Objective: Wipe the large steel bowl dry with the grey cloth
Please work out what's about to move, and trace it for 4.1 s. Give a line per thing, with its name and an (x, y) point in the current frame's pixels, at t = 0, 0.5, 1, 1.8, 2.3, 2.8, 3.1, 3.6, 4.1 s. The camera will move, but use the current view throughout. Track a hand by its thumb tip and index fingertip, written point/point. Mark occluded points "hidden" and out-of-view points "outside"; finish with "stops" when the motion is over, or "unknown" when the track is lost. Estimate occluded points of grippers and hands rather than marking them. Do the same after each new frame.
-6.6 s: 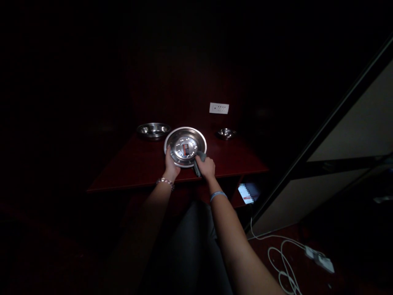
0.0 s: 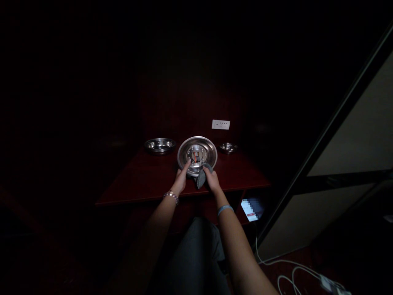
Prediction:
grey cloth: hidden hidden (201, 175) (209, 169) (208, 171) (207, 172) (207, 171) (202, 176) (202, 177)
left hand: (190, 161)/(189, 157) (195, 167)/(195, 164) (194, 168)/(194, 165) (192, 168)/(192, 164) (193, 167)/(192, 163) (192, 169)/(194, 166) (190, 166)/(189, 162) (191, 164)/(192, 163) (188, 165)/(188, 162)

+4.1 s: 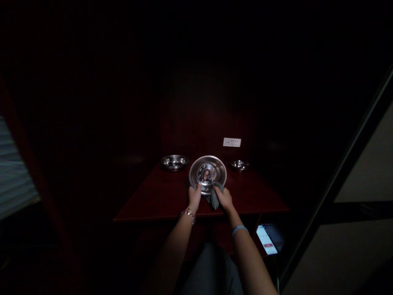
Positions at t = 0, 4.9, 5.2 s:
left hand: (201, 183)/(201, 179) (213, 186)/(207, 178) (207, 185)/(204, 180)

